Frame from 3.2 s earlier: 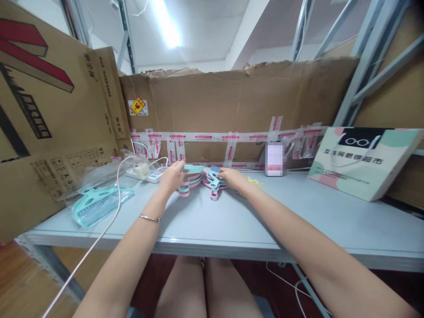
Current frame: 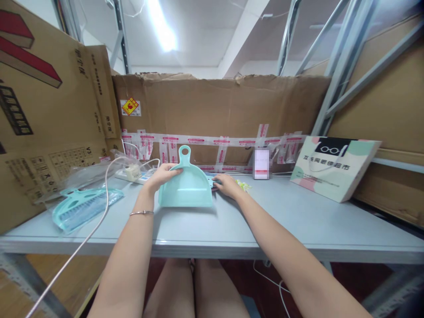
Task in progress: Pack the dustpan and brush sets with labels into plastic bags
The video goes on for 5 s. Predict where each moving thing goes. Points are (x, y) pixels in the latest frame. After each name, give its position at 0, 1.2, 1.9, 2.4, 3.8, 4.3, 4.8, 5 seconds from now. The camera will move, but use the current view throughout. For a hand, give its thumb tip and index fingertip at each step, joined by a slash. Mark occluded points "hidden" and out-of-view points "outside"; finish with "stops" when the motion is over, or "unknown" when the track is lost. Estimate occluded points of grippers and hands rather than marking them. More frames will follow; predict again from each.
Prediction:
teal dustpan: (185, 185) (201, 188) (201, 190) (200, 189) (197, 178) (197, 181) (200, 174) (205, 174)
teal hand brush: (211, 181) (201, 190) (201, 192) (200, 191) (198, 179) (198, 182) (201, 176) (205, 175)
yellow-green paper label: (242, 185) (242, 185) (242, 185) (241, 192) (200, 185) (201, 188) (203, 178) (206, 177)
left hand: (185, 171)/(186, 171) (203, 174)/(205, 175) (202, 174)/(203, 177) (201, 174)/(199, 178) (196, 165)/(195, 168) (198, 185)/(195, 173) (200, 177)/(197, 167) (181, 159)/(175, 152)
right hand: (215, 183)/(212, 181) (205, 171)/(209, 170) (205, 174)/(205, 177) (239, 190)/(248, 189) (206, 184)/(208, 178) (207, 182)/(215, 177) (206, 174)/(205, 172) (208, 174)/(209, 171)

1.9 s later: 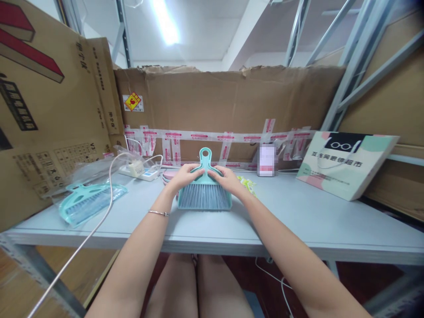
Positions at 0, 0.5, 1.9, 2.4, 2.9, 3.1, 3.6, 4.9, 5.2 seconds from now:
teal dustpan: (205, 186) (204, 185) (201, 174) (201, 178) (204, 170) (209, 170) (209, 171) (232, 157) (233, 157)
teal hand brush: (205, 188) (204, 187) (202, 175) (202, 178) (205, 172) (209, 171) (210, 172) (233, 159) (234, 159)
yellow-green paper label: (246, 184) (245, 189) (204, 182) (205, 184) (208, 174) (211, 173) (212, 173) (235, 159) (236, 159)
clear plastic bag: hidden hidden hidden hidden hidden hidden (94, 170) (176, 147) (183, 180)
left hand: (206, 170)/(207, 173) (205, 170)/(203, 174) (199, 161)/(199, 164) (202, 181)/(199, 169) (204, 174)/(201, 163) (184, 155)/(178, 148) (135, 159)/(134, 160) (151, 141)/(155, 141) (155, 172)/(164, 172)
right hand: (209, 170)/(209, 173) (244, 187)/(252, 186) (210, 180)/(212, 175) (211, 178)/(219, 174) (210, 170)/(208, 168) (212, 171)/(212, 168) (213, 171)/(213, 167) (235, 160)/(237, 155) (236, 160)/(238, 154)

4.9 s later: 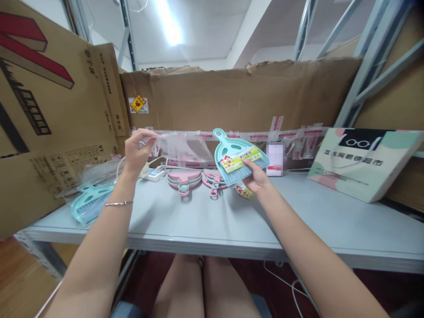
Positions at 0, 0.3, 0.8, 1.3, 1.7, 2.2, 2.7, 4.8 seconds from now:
teal dustpan: (237, 157) (239, 157) (230, 166) (218, 184) (221, 176) (220, 174) (219, 172) (216, 177)
teal hand brush: (238, 159) (239, 159) (231, 168) (220, 185) (222, 177) (221, 176) (219, 174) (216, 178)
yellow-green paper label: (240, 159) (242, 159) (234, 167) (223, 182) (223, 176) (222, 177) (221, 175) (212, 176)
clear plastic bag: (180, 148) (188, 180) (189, 179) (196, 169) (206, 160) (213, 159) (209, 161) (215, 172)
left hand: (156, 143)/(159, 142) (160, 173)/(169, 173) (184, 180)/(180, 180) (183, 162)/(184, 166) (203, 172)/(203, 176) (210, 177)/(210, 179) (201, 164)/(207, 169) (199, 175)/(199, 172)
right hand: (240, 160)/(242, 155) (242, 160)/(244, 154) (234, 166)/(234, 162) (223, 180)/(221, 175) (224, 177)/(225, 171) (223, 175)/(224, 171) (223, 174)/(225, 168) (234, 169)/(228, 167)

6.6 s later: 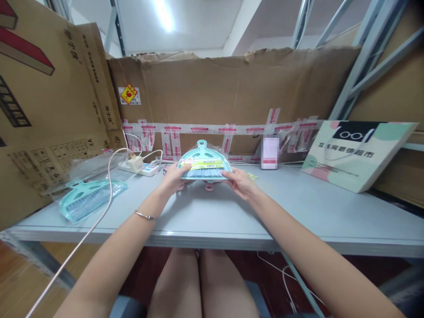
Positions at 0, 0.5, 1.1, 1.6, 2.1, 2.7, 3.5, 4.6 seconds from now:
teal dustpan: (204, 164) (207, 162) (207, 165) (213, 156) (206, 154) (206, 161) stops
teal hand brush: (204, 165) (207, 163) (207, 165) (213, 157) (206, 154) (206, 160) (206, 157) (207, 162)
yellow-green paper label: (204, 164) (207, 161) (209, 163) (214, 153) (211, 161) (209, 165) (210, 165) (209, 181)
clear plastic bag: (204, 163) (207, 163) (207, 168) (213, 159) (208, 157) (207, 163) (208, 161) (207, 169)
left hand: (195, 164)/(192, 164) (197, 169)/(193, 163) (200, 172)/(197, 166) (191, 171)/(192, 148) (192, 167)/(188, 162) (187, 159)/(184, 165) (193, 162)/(186, 170) (193, 180)/(192, 175)
right hand: (219, 172)/(218, 167) (223, 166)/(225, 170) (221, 174)/(223, 172) (227, 166)/(230, 166) (222, 168)/(223, 165) (219, 176)/(221, 159) (228, 164)/(228, 158) (220, 176)/(223, 166)

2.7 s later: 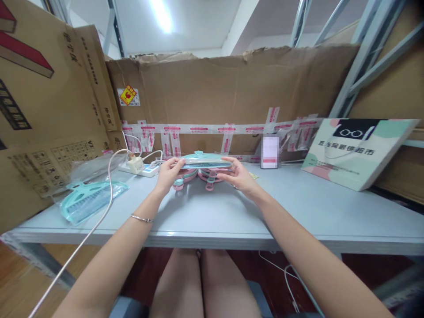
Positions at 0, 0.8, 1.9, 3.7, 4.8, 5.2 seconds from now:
teal dustpan: (205, 161) (206, 158) (206, 161) (310, 183) stops
teal hand brush: (205, 160) (206, 157) (206, 162) (311, 183) stops
yellow-green paper label: (208, 165) (210, 165) (208, 181) (321, 191) stops
clear plastic bag: (206, 163) (207, 161) (207, 169) (316, 187) stops
pink dustpan: (187, 172) (187, 172) (187, 172) (183, 167) (172, 167) (184, 183)
left hand: (187, 159)/(184, 165) (193, 162)/(186, 170) (194, 180)/(192, 175) (177, 157)/(182, 159) (127, 141)/(129, 155) (178, 121)/(174, 140)
right hand: (220, 175)/(221, 159) (228, 164)/(228, 158) (220, 175)/(223, 166) (326, 184)/(342, 187) (233, 146)/(234, 144) (199, 173)/(195, 173)

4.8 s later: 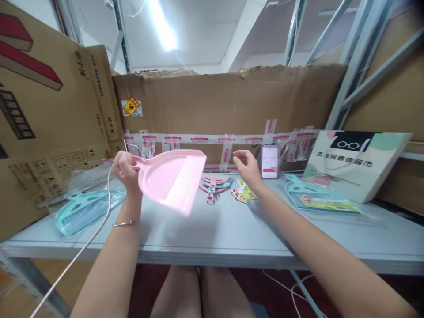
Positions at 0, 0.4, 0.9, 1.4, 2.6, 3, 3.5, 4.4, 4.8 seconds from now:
pink dustpan: (172, 178) (184, 195) (203, 187) (195, 182) (198, 184) (206, 183) (208, 189) (203, 194) (203, 195)
pink hand brush: (214, 181) hidden hidden hidden (208, 184) (207, 187) (207, 188) (203, 195) (202, 195)
left hand: (128, 152)/(130, 166) (179, 133)/(175, 151) (199, 178)/(202, 170) (187, 172)/(192, 164) (202, 174)/(207, 170) (210, 174)/(212, 171) (207, 172)/(206, 178) stops
right hand: (234, 157)/(234, 155) (199, 184)/(195, 183) (213, 180)/(211, 180) (217, 190)/(210, 184) (211, 173)/(211, 174) (213, 173)/(212, 172) (214, 170)/(214, 169) (209, 177)/(209, 182) (209, 178)/(209, 183)

